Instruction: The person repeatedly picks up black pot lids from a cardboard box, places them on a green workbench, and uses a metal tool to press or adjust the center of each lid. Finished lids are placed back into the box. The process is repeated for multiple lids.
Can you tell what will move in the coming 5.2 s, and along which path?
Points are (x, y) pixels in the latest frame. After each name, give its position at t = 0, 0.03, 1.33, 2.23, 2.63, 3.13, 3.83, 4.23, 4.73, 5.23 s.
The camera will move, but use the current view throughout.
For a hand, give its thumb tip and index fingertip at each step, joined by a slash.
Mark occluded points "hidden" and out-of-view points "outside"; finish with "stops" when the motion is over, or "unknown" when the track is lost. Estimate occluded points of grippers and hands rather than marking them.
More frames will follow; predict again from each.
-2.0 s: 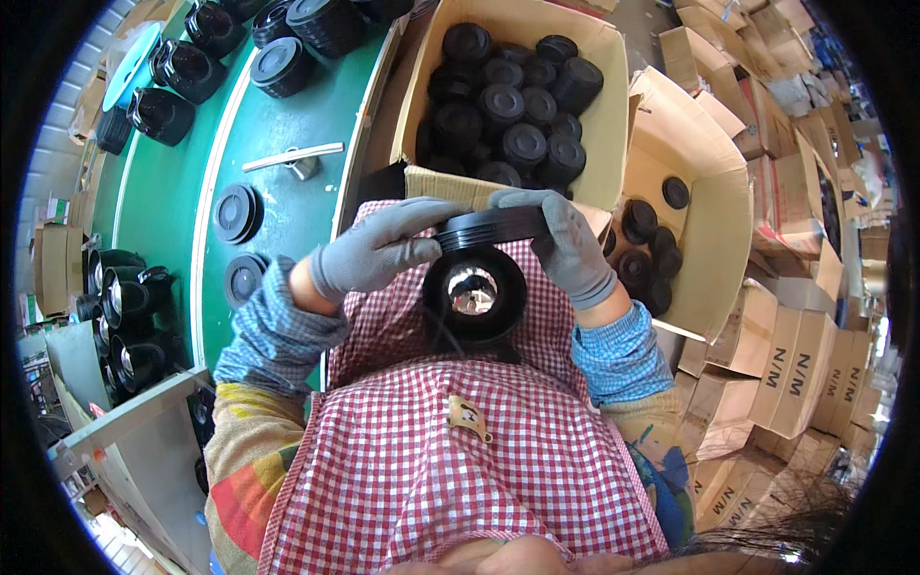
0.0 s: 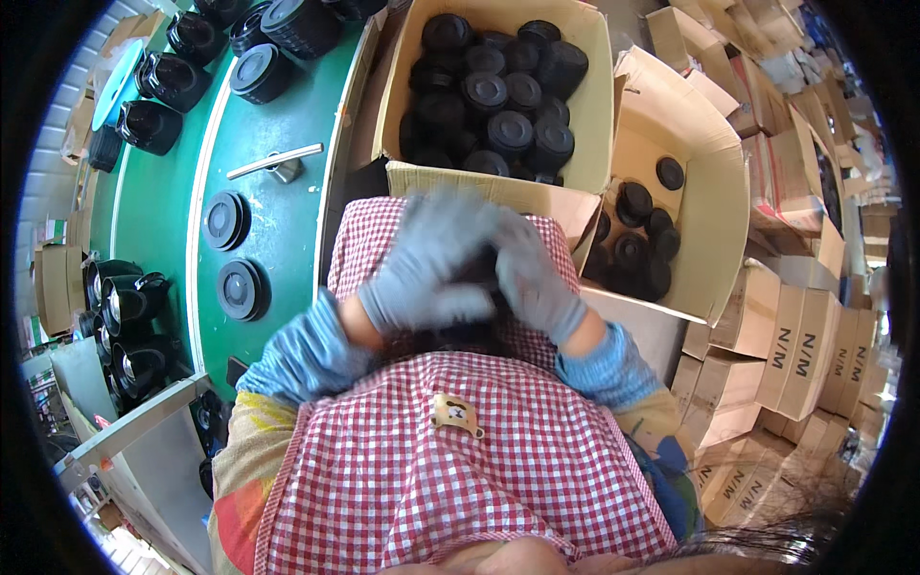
metal T-handle wrench: (280, 162) (280, 162) (280, 162) (296, 148) (472, 235) (483, 246) (477, 229) (474, 220) (474, 247) (466, 247)
glossy black jug: (467, 319) (463, 311) (434, 318) (465, 313) stops
round black lid: (477, 269) (460, 260) (452, 271) (469, 262) stops
left hand: (489, 312)/(486, 207) (480, 291)/(466, 193) (505, 222)/(505, 213) (283, 170)/(277, 169) (441, 239)/(438, 219) (462, 233)/(480, 216) (437, 163)/(450, 147) (524, 324)/(542, 295) (450, 257)/(464, 236) (433, 251)/(445, 229)
right hand: (502, 240)/(482, 207) (495, 260)/(475, 224) (458, 340)/(405, 270) (453, 212)/(443, 140) (514, 247)/(490, 197) (514, 284)/(519, 224) (505, 219)/(445, 165) (478, 207)/(422, 182) (484, 242)/(498, 232) (488, 256)/(485, 207)

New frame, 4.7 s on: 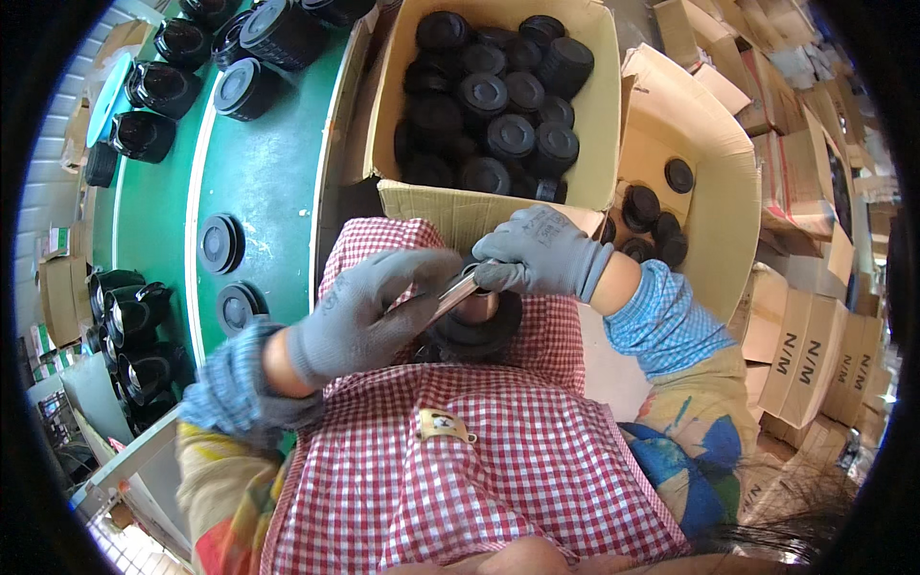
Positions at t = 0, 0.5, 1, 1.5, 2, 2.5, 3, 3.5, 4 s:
metal T-handle wrench: (464, 292) (459, 283) (530, 167) (390, 147) (262, 205) (275, 198) stops
glossy black jug: (467, 349) (467, 349) (447, 341) (294, 255) (127, 201) (131, 173) stops
round black lid: (474, 316) (474, 316) (446, 284) hidden hidden hidden hidden hidden hidden
glossy black jug: (138, 312) (138, 312) (138, 312) (138, 312) (138, 312) (125, 314) (145, 263) (460, 332) (474, 311)
left hand: (437, 310)/(453, 285) (427, 283)/(439, 258) (394, 354)/(413, 347) (283, 307)/(278, 296) (143, 195)/(147, 201) (141, 267)/(116, 270) (160, 308)/(142, 300) (405, 325)/(415, 326) (302, 116)/(281, 89)
right hand: (478, 280)/(493, 262) (481, 296)/(480, 238) (558, 201)/(551, 173) (424, 167)/(423, 135) (317, 200)/(310, 163) (487, 201)/(486, 183) (496, 234)/(491, 205) (494, 322)/(482, 291) (476, 326)/(468, 292)

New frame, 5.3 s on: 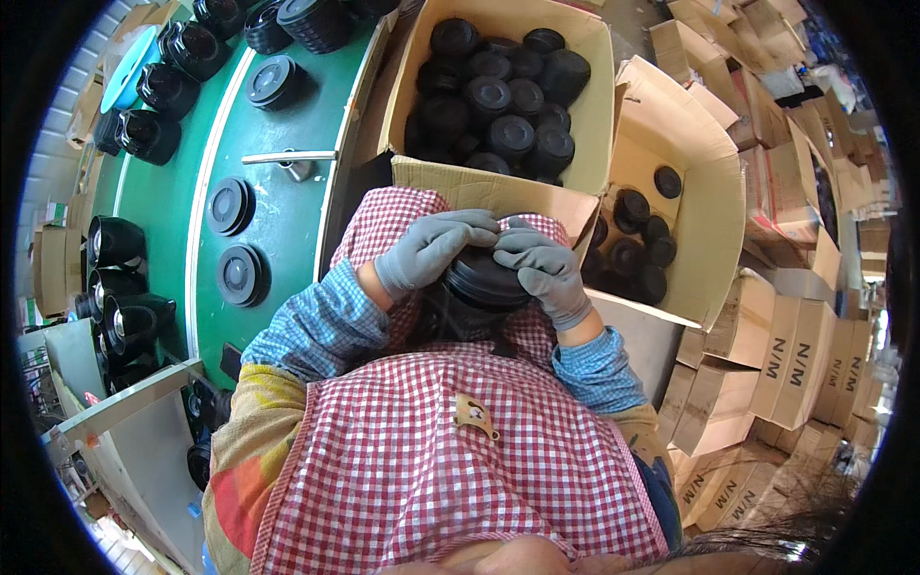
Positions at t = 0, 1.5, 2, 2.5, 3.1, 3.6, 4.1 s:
left hand: (463, 231)/(493, 244) (465, 268)/(484, 261) (473, 294)/(487, 270) (472, 296)/(484, 281) (468, 299)/(483, 287) (473, 240)/(495, 227) (464, 241)/(480, 236)
right hand: (517, 278)/(502, 268) (496, 296)/(489, 270) (495, 299)/(486, 272) (544, 208)/(551, 128) (484, 208)/(487, 141) (465, 272)/(451, 195) (494, 175)/(506, 115)

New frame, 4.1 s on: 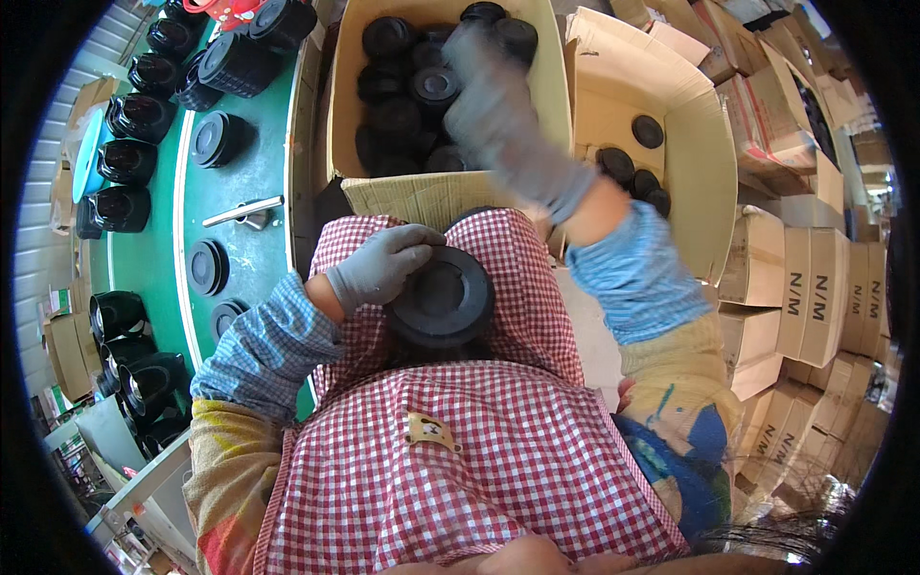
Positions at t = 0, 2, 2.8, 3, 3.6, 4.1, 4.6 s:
metal T-handle wrench: (247, 214) (247, 214) (252, 198) (349, 221) (444, 268) (451, 276) (430, 259)
glossy black jug: (438, 345) (421, 338) (440, 327) stops
left hand: (422, 255)/(440, 244) (461, 260)/(475, 252) (247, 208)/(240, 217) (341, 228)/(324, 221) (420, 298)/(412, 257) (415, 314)/(426, 259) (412, 218)/(406, 229)
right hand: (425, 188)/(426, 117) (454, 349)/(391, 327) (419, 221)/(396, 168) (410, 248)/(388, 174) (463, 255)/(443, 226) (479, 281)/(470, 259) (435, 288)/(429, 246)

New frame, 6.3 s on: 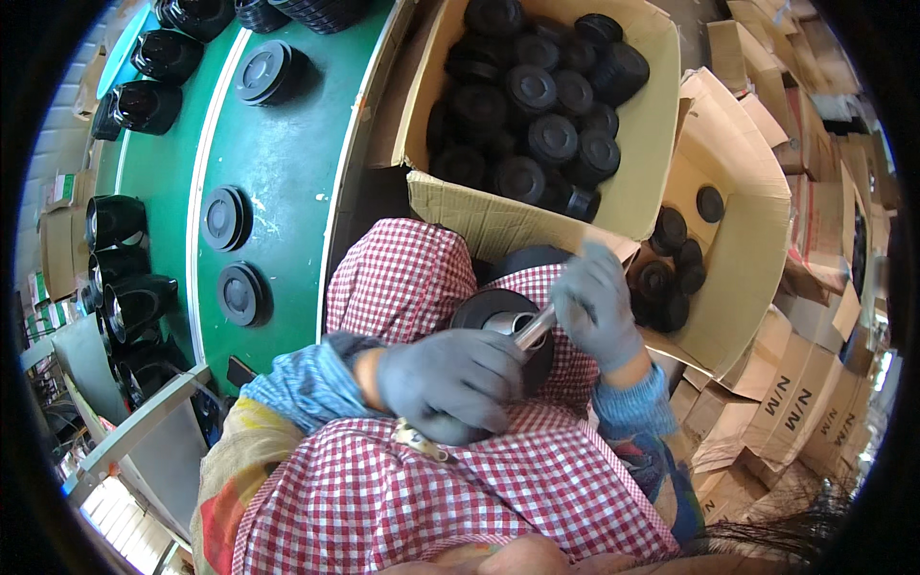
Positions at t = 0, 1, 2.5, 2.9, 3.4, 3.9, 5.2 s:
metal T-handle wrench: (528, 332) (370, 132) (279, 178) stops
glossy black jug: (503, 352) (311, 265) (178, 75) stops
glossy black jug: (116, 221) (116, 221) (102, 180) (435, 273) (492, 321) (498, 319) (480, 364)
round black lid: (264, 70) (264, 70) (264, 70) (264, 70) (264, 70) (286, 84) (498, 348)
left hand: (489, 440)/(506, 428) (278, 305)/(270, 274) (123, 196)/(107, 183) (439, 326)/(444, 283) (461, 238)/(465, 199) (292, 123)/(295, 75) (484, 320)/(503, 316)
right hand: (544, 299)/(564, 296) (433, 136)/(437, 139) (521, 232)/(513, 219) (509, 239)/(494, 199) (528, 317)/(522, 279) (581, 268)/(577, 239) (525, 339)/(529, 347)

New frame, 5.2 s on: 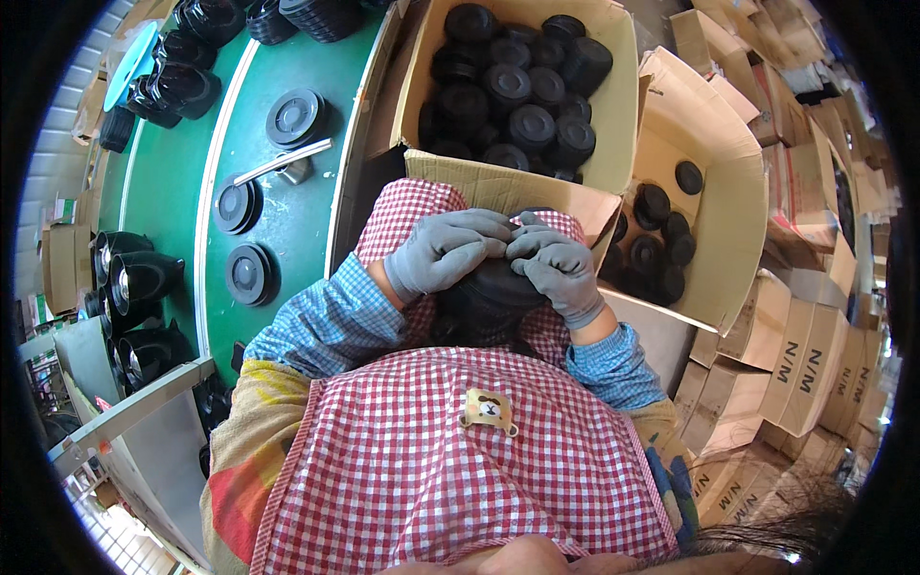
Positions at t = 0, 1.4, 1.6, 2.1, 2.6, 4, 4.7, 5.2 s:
metal T-handle wrench: (287, 164) (287, 164) (287, 164) (287, 164) (287, 164) (514, 254) (482, 224) (493, 228)
glossy black jug: (483, 316) (496, 319) (481, 319) (474, 318) (438, 326) (494, 315) stops
round black lid: (496, 273) (514, 271) (498, 267) (491, 270) hidden (520, 268) stops
left hand: (480, 251)/(499, 252) (495, 278)/(493, 193) (480, 235)/(476, 184) (518, 235)/(527, 230) (555, 250)/(542, 238) (510, 265)/(482, 259) (494, 203)/(480, 203) (585, 344)/(594, 314)
right hand: (522, 270)/(527, 280) (538, 306)/(514, 247) (504, 357)/(484, 274) (482, 325)/(442, 267) (443, 348)/(399, 300) (537, 252)/(514, 225) (536, 348)/(464, 237) (622, 155)/(499, 160)

